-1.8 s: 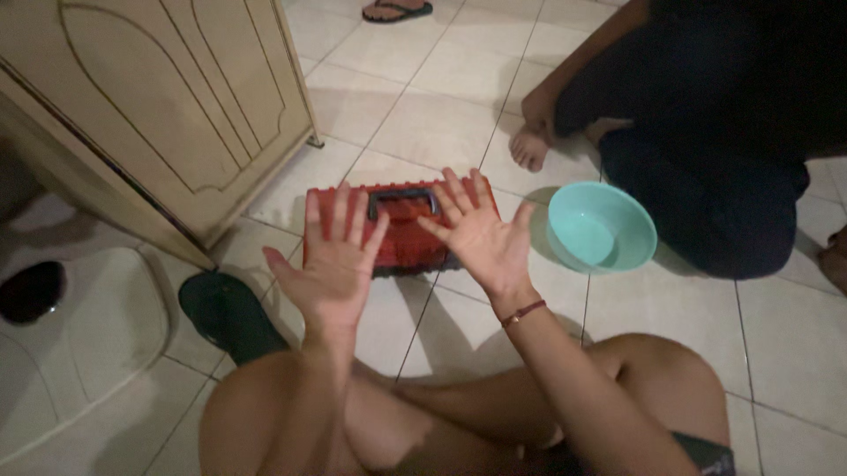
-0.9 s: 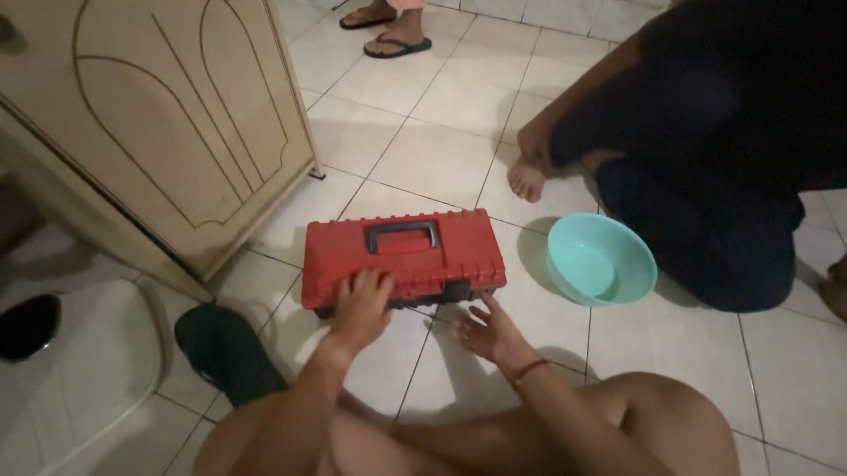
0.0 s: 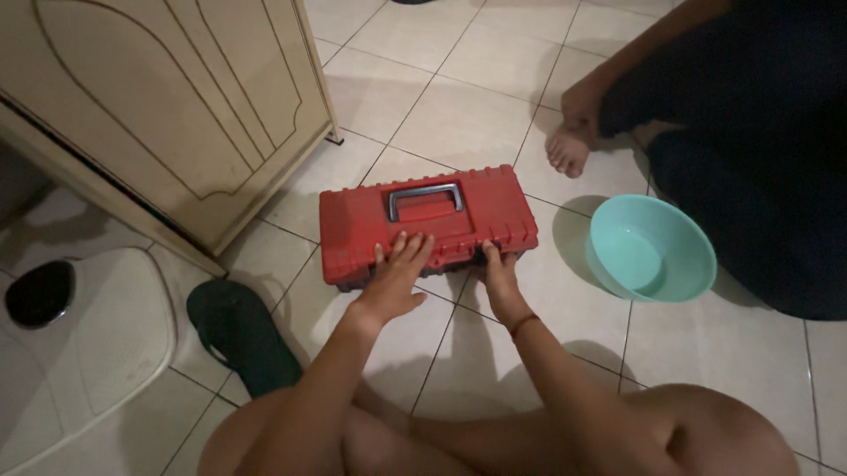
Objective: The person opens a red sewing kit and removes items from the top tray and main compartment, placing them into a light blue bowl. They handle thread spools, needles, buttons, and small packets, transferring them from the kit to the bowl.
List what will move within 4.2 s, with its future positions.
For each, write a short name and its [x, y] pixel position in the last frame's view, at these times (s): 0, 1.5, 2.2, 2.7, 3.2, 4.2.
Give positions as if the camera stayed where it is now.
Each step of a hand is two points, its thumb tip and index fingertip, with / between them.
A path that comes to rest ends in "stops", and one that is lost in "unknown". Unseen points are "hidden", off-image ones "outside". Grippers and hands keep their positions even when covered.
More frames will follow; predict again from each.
red and black sewing box: [427, 229] [424, 225] [424, 226] [427, 230] [422, 240] [429, 210]
left hand: [425, 299]/[431, 236] [366, 250]/[378, 230] [366, 267]/[381, 246] [388, 254]/[378, 234] [340, 231]/[328, 258] [344, 238]/[338, 233]
right hand: [489, 243]/[495, 232] [405, 283]/[396, 289] [399, 262]/[382, 284] [433, 303]/[437, 306] [536, 232]/[520, 238] [505, 129]/[491, 139]

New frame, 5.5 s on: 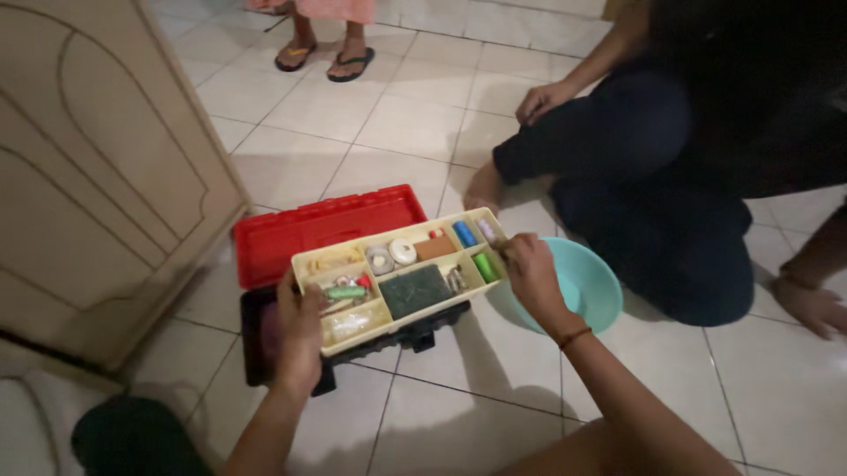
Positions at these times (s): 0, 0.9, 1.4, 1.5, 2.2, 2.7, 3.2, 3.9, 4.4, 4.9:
cream compartment tray: [401, 282] [405, 283] [397, 269] [396, 273] [415, 293] [418, 294] [408, 293] [421, 303] [396, 288] [394, 292]
lime green thread spool: [486, 267] [519, 265] [532, 315] stops
lavender thread spool: [487, 230] [487, 230] [487, 230] [487, 230] [487, 230] [487, 230] [487, 230] [536, 259] hidden hidden
black and pink thread spools: [536, 250] [536, 250] [536, 250] [536, 250] [536, 250] [536, 250] [536, 250] [536, 250] [536, 250] [525, 271]
left hand: [315, 286]/[301, 268] [326, 287]/[308, 267] [313, 283]/[291, 264] [318, 291]/[293, 273] [336, 294]/[320, 271] [339, 290]/[320, 269] [324, 285]/[305, 265] [325, 287]/[315, 268] [309, 274]/[296, 251] [307, 276]/[295, 252]
right hand: [510, 264]/[502, 249] [514, 266]/[526, 250] [510, 312]/[495, 296] [521, 285]/[512, 272] [487, 288]/[483, 280] [487, 294]/[491, 277] [520, 286]/[520, 273] [510, 272]/[518, 256] [539, 266]/[546, 258] [495, 288]/[485, 264]

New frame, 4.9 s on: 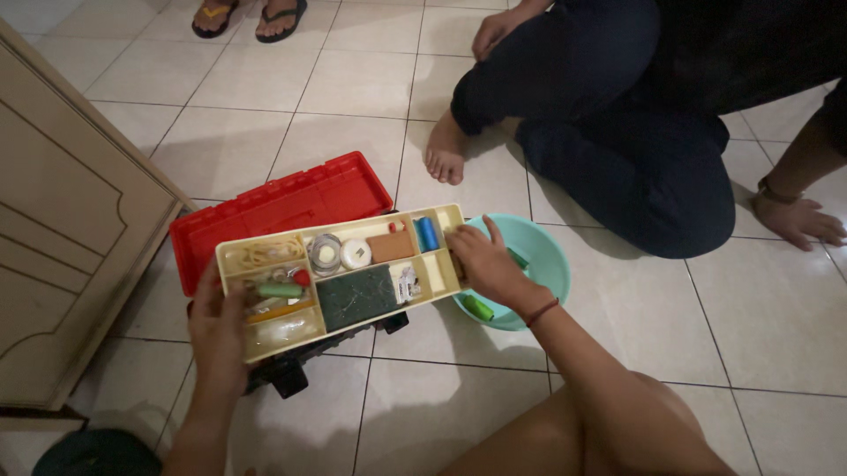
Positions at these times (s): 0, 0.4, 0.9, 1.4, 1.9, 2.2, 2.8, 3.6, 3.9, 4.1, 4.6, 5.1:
cream compartment tray: [347, 282] [348, 280] [351, 281] [355, 283] [382, 292] [382, 290] [365, 278] [388, 282] [307, 234] [259, 206] [279, 211] [283, 218]
black and pink thread spools: [458, 264] [462, 269] [475, 269] [495, 302] stops
blue thread spool: [427, 233] [427, 233] [427, 233] [427, 233] [463, 243] [466, 241] [483, 254] stops
teal thread spool: hidden hidden [432, 235] [432, 235] [432, 235] [432, 235] [432, 235] [475, 233] [506, 226] [501, 245] [502, 257] [499, 261]
left hand: [238, 282]/[224, 255] [241, 280]/[228, 254] [243, 278]/[228, 254] [245, 284]/[232, 260] [274, 286]/[258, 263] [272, 288]/[256, 266] [256, 283]/[237, 260] [285, 289]/[265, 258] [195, 262]/[189, 245] [156, 238]/[155, 220] [180, 230]/[189, 221] [189, 243]/[191, 232]
right hand: [461, 260]/[447, 235] [463, 278]/[455, 257] [470, 260]/[473, 257] [497, 253]/[491, 240] [459, 246]/[465, 229] [462, 244]/[470, 224] [506, 237]/[506, 222] [465, 242]/[481, 230] [510, 220]/[525, 202] [504, 242]/[507, 228] [502, 278]/[498, 274] [504, 278]/[497, 273]

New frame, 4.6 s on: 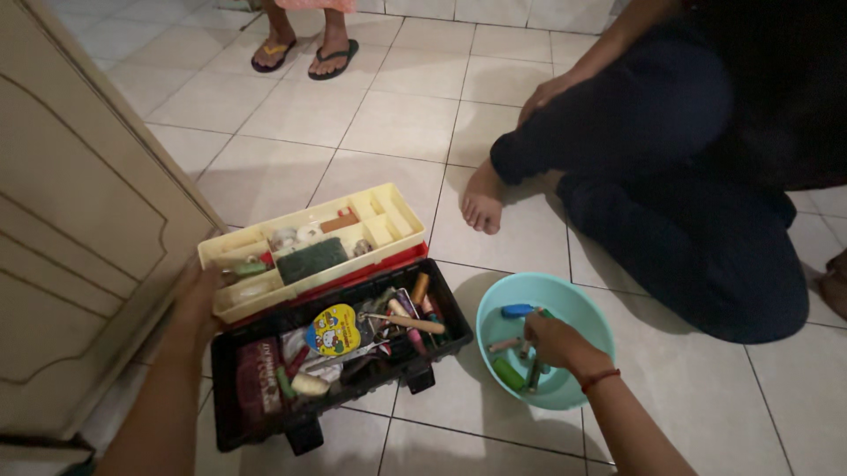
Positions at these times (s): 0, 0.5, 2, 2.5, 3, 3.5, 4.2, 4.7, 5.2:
teal thread spool: [540, 321] [536, 324] [534, 361] [534, 361] [534, 361] [534, 361] [534, 361] [534, 361] hidden
wooden-handled tracing wheel: [412, 323] [412, 323] [387, 337] [385, 320] [533, 362] [535, 375] stops
black-handled scissors: [355, 353] [355, 353] [355, 353] [355, 353] [355, 353] [368, 356] [403, 344] [579, 344] hidden
left hand: [215, 265]/[224, 255] [222, 278]/[224, 265] [369, 457]/[360, 414] [368, 455]/[359, 413] [370, 457]/[366, 419] [369, 462]/[365, 423] [365, 461]/[361, 423] [364, 461]/[360, 423] [342, 444]/[340, 440]
right hand: [535, 341]/[532, 336] [537, 342]/[530, 335] [401, 341]/[407, 336] [406, 326]/[409, 327] [564, 392]/[549, 373] [399, 344]/[395, 334] [435, 336]/[420, 319] [591, 354]/[605, 342] [456, 365]/[442, 358]

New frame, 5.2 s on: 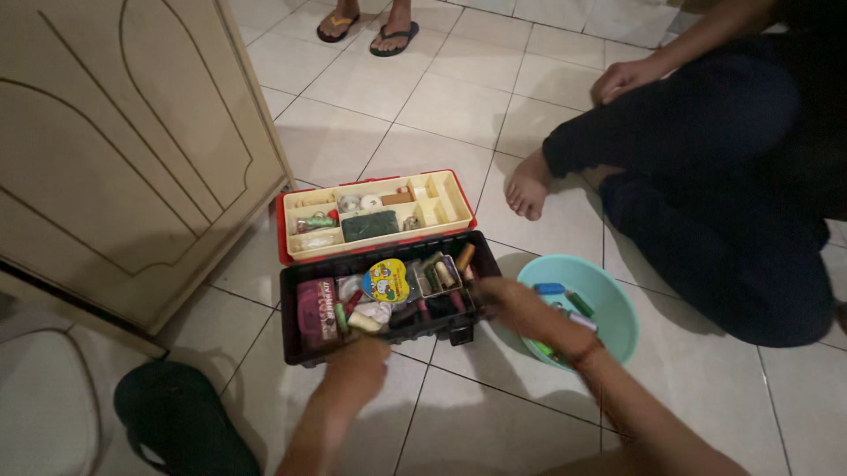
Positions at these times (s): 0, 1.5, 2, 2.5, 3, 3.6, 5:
bunch of green, red and cream spools: [355, 315] [327, 317] [394, 262] [562, 315] [550, 311] [533, 304] [533, 304]
left hand: [383, 367]/[380, 364] [304, 329]/[312, 319] [305, 330]/[314, 317] [357, 349]/[375, 325] [363, 352]/[375, 323] [370, 355]/[375, 323] [376, 358]/[378, 330]
right hand: [489, 314]/[477, 307] [328, 310]/[324, 301] [389, 264]/[395, 253] [557, 304]/[564, 300] [505, 295]/[502, 280] [460, 262]/[454, 254] [449, 285]/[455, 267]

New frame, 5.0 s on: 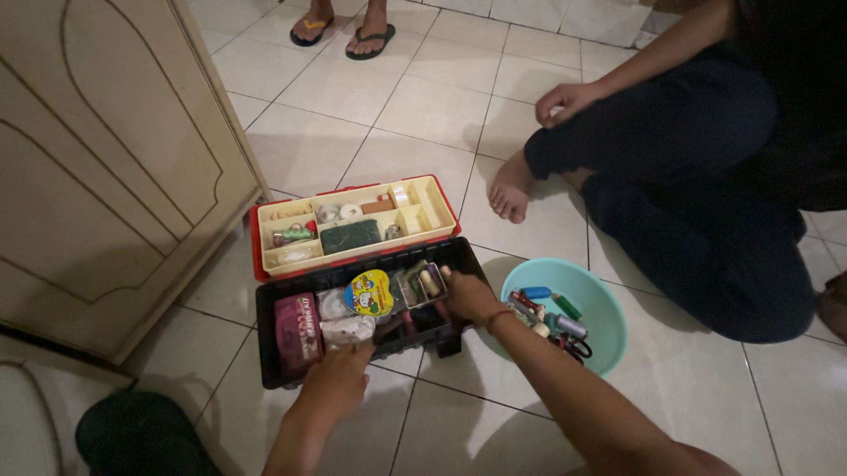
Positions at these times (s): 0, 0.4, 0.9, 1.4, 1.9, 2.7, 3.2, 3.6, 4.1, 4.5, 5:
bunch of orange and green spools: [455, 283] [538, 291] [550, 301] [550, 301] [550, 301] [550, 301] [550, 301] [550, 301] [550, 301] [550, 301] hidden
peach thread spool: hidden [445, 277] [451, 277] [450, 274] [462, 268] [517, 306] [552, 330] [552, 330] [552, 330] [552, 330] hidden
dark thread spool: hidden [427, 317] [427, 317] [427, 317] [427, 317] [427, 317] [427, 317] [425, 314] [609, 208] [738, 208] [522, 299]
left hand: [365, 379]/[367, 349] [373, 374]/[381, 341] [376, 376]/[385, 344] [379, 368]/[392, 341] [389, 350]/[410, 301] [388, 376]/[396, 344] [387, 379]/[398, 345] stops
right hand: [439, 297]/[445, 278] [534, 287]/[533, 281] [445, 279]/[446, 272] [448, 277]/[447, 268] [459, 265]/[460, 254] [453, 283]/[452, 280] [432, 266]/[447, 265] [424, 322]/[428, 295] [629, 185]/[621, 181] [751, 191]/[766, 175] [511, 305]/[513, 298]

